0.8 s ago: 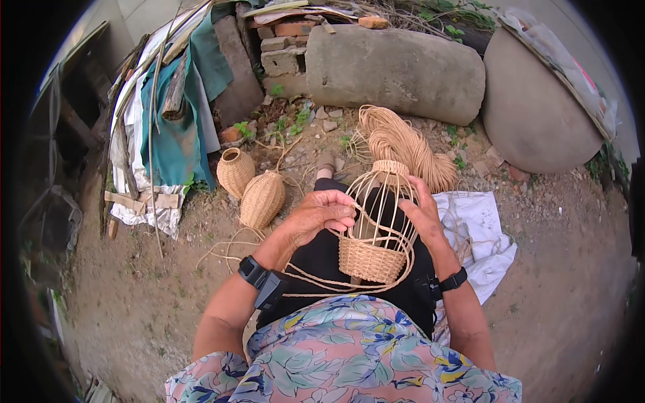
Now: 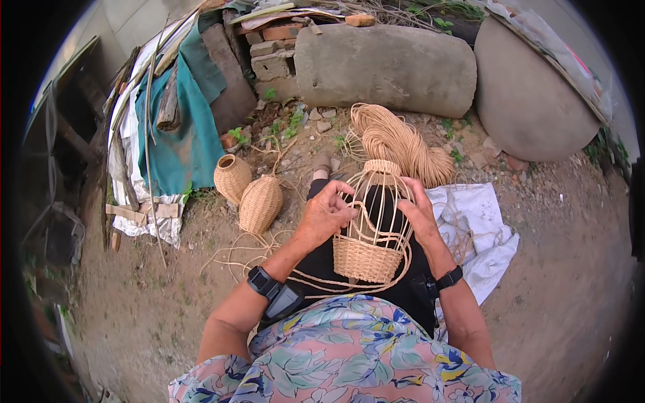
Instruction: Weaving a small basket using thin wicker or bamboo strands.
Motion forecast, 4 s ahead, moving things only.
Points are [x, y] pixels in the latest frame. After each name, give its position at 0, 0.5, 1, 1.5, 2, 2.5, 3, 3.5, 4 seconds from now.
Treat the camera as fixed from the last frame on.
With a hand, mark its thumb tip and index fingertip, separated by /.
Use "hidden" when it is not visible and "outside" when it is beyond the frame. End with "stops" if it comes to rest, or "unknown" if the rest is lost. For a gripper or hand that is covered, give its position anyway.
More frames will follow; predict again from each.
long thin wicker weaving strand: [317, 281] [313, 277] [296, 202] [316, 196] [259, 226] [262, 240] [299, 229] [306, 232] [286, 235]
left hand: [354, 210]/[351, 195] [313, 209]/[307, 210] [224, 214]/[226, 205] [337, 241]/[325, 238] [191, 216]/[185, 220] [323, 238]/[319, 238] [286, 227]/[276, 235] [291, 235]/[293, 229] [247, 215]/[251, 209]
right hand: [399, 201]/[400, 181] [398, 201]/[399, 182] [399, 199]/[399, 182] [398, 200]/[396, 185] [400, 200]/[397, 186] [394, 199]/[393, 188] [391, 199]/[391, 187] [398, 200]/[408, 189] [395, 186]/[400, 175]

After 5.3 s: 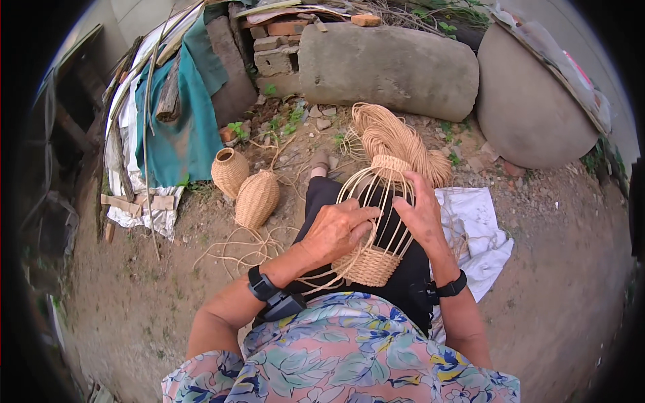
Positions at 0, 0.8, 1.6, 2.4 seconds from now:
long thin wicker weaving strand: [317, 276] [319, 291] [275, 225] [262, 233]
left hand: [364, 225]/[378, 211] [359, 220]/[361, 206] [214, 200]/[215, 185] [202, 223]/[201, 224]
right hand: [399, 200]/[408, 174] [414, 207]/[415, 184] [408, 202]/[407, 182] [403, 203]/[402, 182]

